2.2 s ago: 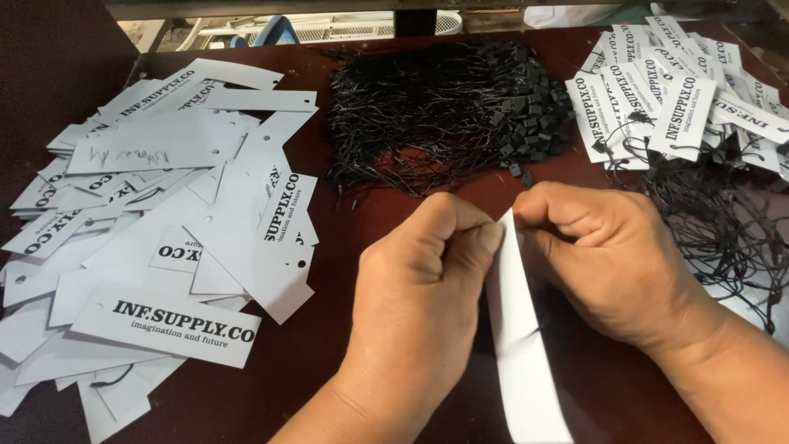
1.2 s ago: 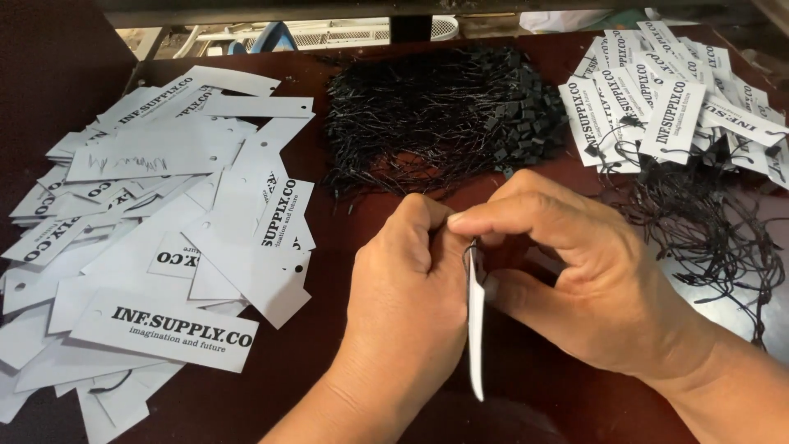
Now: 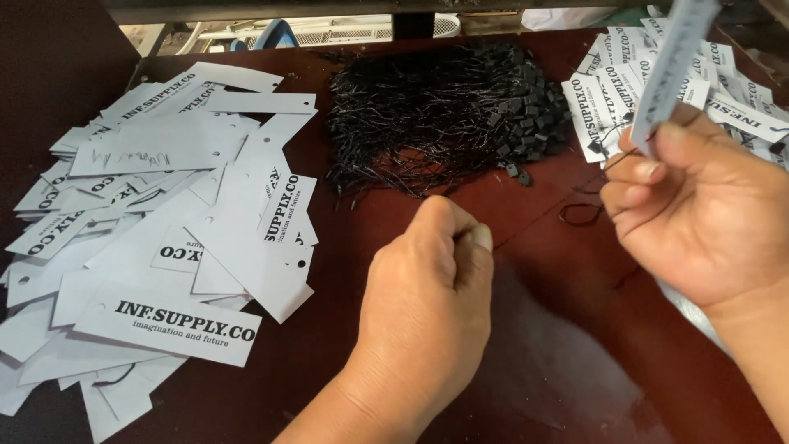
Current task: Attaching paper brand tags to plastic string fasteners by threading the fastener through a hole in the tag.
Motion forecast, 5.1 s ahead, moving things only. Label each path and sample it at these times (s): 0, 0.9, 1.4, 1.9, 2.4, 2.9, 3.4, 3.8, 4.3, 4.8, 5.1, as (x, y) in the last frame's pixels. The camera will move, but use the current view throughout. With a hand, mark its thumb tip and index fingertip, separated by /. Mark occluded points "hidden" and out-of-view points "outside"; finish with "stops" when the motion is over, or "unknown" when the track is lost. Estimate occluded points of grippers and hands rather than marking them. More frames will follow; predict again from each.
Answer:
white paper brand tag: (672, 64) (761, 50) (686, 77) stops
black string fastener: (567, 203) (616, 201) (721, 162) hidden hidden hidden hidden hidden hidden hidden hidden
black string fastener: hidden hidden hidden hidden (489, 183) (489, 183) (498, 180) (525, 175) (551, 183) (563, 150) (562, 142)
left hand: (479, 233)/(468, 256) (518, 273)/(498, 287) (488, 260)/(498, 269) (459, 235)/(462, 250) (470, 240)/(470, 260) (473, 243)/(478, 237) (471, 206)/(455, 220) (499, 204)/(497, 203) (522, 195)/(521, 197) (434, 163)/(441, 169) (423, 157)/(434, 162)
right hand: (652, 140)/(670, 124) (761, 88)/(761, 74) (762, 66)/(775, 32) (530, 203)/(520, 185) (529, 207)/(548, 194) (540, 187)/(554, 200) (595, 163)/(596, 159) (556, 184)/(559, 174) (578, 171)/(587, 157) (682, 129)/(704, 117) (705, 129)/(724, 110)

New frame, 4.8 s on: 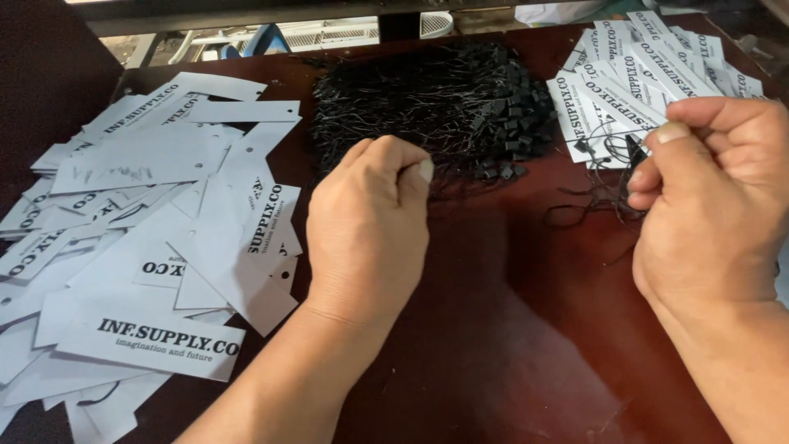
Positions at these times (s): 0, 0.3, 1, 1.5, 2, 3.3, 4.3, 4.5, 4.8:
white paper brand tag: (226, 197) (226, 197) (226, 197) (226, 197) hidden (224, 191) (211, 192) (208, 191) (202, 195)
black string fastener: (542, 154) (541, 147) (486, 239) (496, 241) (509, 274) stops
blank-sided white paper tag: (234, 275) (234, 275) (234, 275) (234, 275) hidden (274, 286) stops
left hand: (415, 171)/(422, 176) (402, 165)/(415, 170) (466, 229)/(479, 211) (490, 234)/(494, 204) (311, 206)/(265, 181) (255, 227)/(195, 238) (221, 224)/(183, 224) (221, 227)/(177, 203) (193, 228)/(175, 191)
right hand: (665, 129)/(685, 116) (686, 128)/(705, 109) (489, 242)/(490, 227) (485, 258)/(492, 270) (493, 234)/(497, 249) stops

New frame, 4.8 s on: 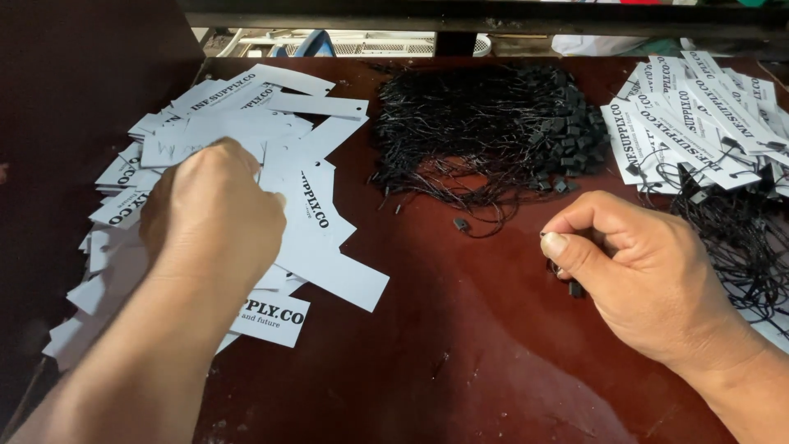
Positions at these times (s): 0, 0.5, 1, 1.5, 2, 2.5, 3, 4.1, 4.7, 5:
white paper brand tag: (279, 176) (276, 190) (264, 213) (460, 281) (587, 287) (573, 298) (563, 311) (590, 288) (567, 167) (639, 173)
black string fastener: (565, 276) (565, 276) (564, 278) (553, 250) (555, 263) (560, 277) (570, 284) (491, 226) (496, 243) (557, 272)
blank-sided white paper tag: (325, 269) (325, 268) (320, 238) stops
left hand: (268, 205)/(252, 171) (279, 201)/(249, 184) (264, 171)/(264, 151) (458, 218)/(466, 204) (558, 253)/(556, 209) (546, 260)/(557, 218) (541, 243)/(568, 243) (426, 192)/(440, 197) (489, 207)/(487, 222) (561, 244)/(542, 260)
right hand: (553, 238)/(552, 254) (554, 239)/(551, 255) (553, 240)/(552, 253) (562, 238)/(562, 241) (560, 231)/(553, 236) (553, 235)/(529, 241) (549, 240)/(549, 267) (538, 269)/(526, 241) (702, 149)/(619, 162) (574, 225)/(554, 220)

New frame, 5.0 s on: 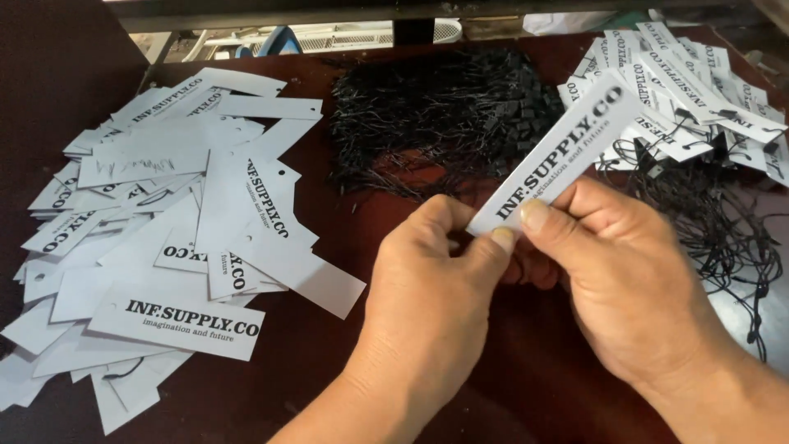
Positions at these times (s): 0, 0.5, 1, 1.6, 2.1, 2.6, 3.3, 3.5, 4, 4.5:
white paper brand tag: (555, 158) (644, 114) (662, 111) stops
black string fastener: (514, 259) (570, 202) (562, 198) (562, 198) hidden hidden hidden hidden hidden hidden
black string fastener: (433, 221) (433, 221) (433, 221) (433, 221) (423, 222) (445, 221) (481, 219) (493, 223) (480, 227) (498, 230)
left hand: (509, 232)/(491, 250) (515, 259)/(519, 248) (410, 266)/(373, 278) (391, 251)/(376, 261) (415, 265)/(398, 283) (417, 264)/(401, 282) (475, 217)/(462, 251) (486, 219)/(466, 253) (461, 238)/(485, 233) (366, 210)/(373, 190)
right hand: (521, 211)/(502, 207) (618, 152)/(609, 157) (666, 115)/(677, 85) (518, 245)/(504, 225) (447, 253)/(425, 206) (435, 246)/(449, 242) (478, 239)/(486, 228) (483, 242)/(495, 235) (496, 231)/(495, 210) (506, 230)/(506, 222)

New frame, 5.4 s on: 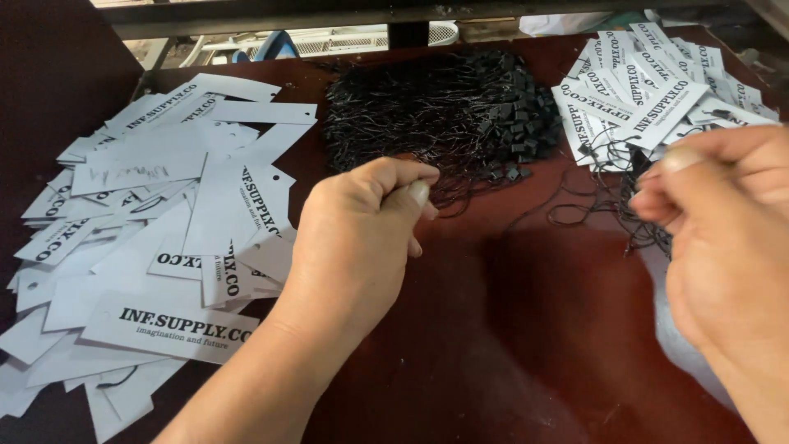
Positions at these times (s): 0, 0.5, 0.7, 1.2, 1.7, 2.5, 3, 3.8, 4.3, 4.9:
black string fastener: (542, 197) (467, 246) (452, 244) (443, 260) (447, 259) (461, 281) (487, 318) (491, 325) (491, 327) (463, 271)
white paper brand tag: (213, 203) (213, 203) (213, 203) (213, 203) (213, 203) (213, 203) (212, 196) (209, 186) (184, 164) (354, 219)
left hand: (414, 191)/(440, 183) (442, 242)/(460, 239) (431, 251)/(440, 246) (423, 237)/(438, 231) (411, 253)/(441, 251) (445, 272)/(474, 212) (253, 197)/(249, 164) (251, 203)/(174, 209) (180, 155)/(160, 179) (351, 240)/(357, 197)
right hand: (675, 154)/(682, 148) (465, 205)/(441, 249) (447, 213)/(462, 272) (455, 284)/(453, 260) (468, 262)/(464, 265) (461, 288)/(465, 292) (463, 274)/(475, 283) (462, 277)/(472, 291) (461, 279)/(474, 293) (469, 269)/(478, 279)

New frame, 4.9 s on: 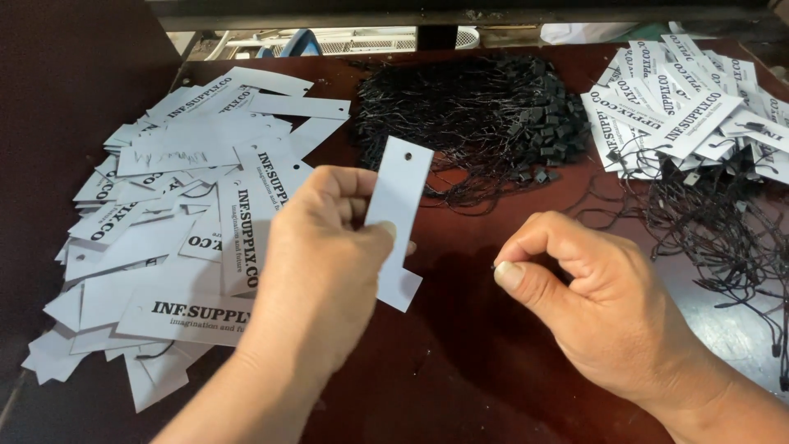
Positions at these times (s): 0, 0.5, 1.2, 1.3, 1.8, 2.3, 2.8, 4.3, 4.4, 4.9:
black string fastener: (496, 268) (531, 244) (533, 258) (532, 259) (524, 264) (526, 262) (528, 277) (530, 283) (527, 277) (507, 249)
white paper brand tag: (392, 212) (498, 243) (527, 240) (528, 244) (520, 246) (523, 249) (487, 318) (509, 336) (505, 336) (492, 336)
left hand: (386, 233)/(393, 191) (492, 271)/(495, 219) (522, 269)/(543, 244) (524, 275)/(536, 236) (510, 279)/(531, 233) (511, 258)/(530, 246) (523, 246)/(526, 260) (505, 248)/(495, 262) (500, 244)/(489, 262) (482, 232)/(471, 252)
right hand: (500, 266)/(507, 278) (538, 235)/(543, 248) (535, 236)/(533, 244) (534, 234)/(531, 240) (524, 241)/(514, 250) (521, 245)/(523, 264) (510, 255)/(523, 274) (515, 257)/(516, 268) (510, 262)/(512, 257) (519, 266)/(525, 251)

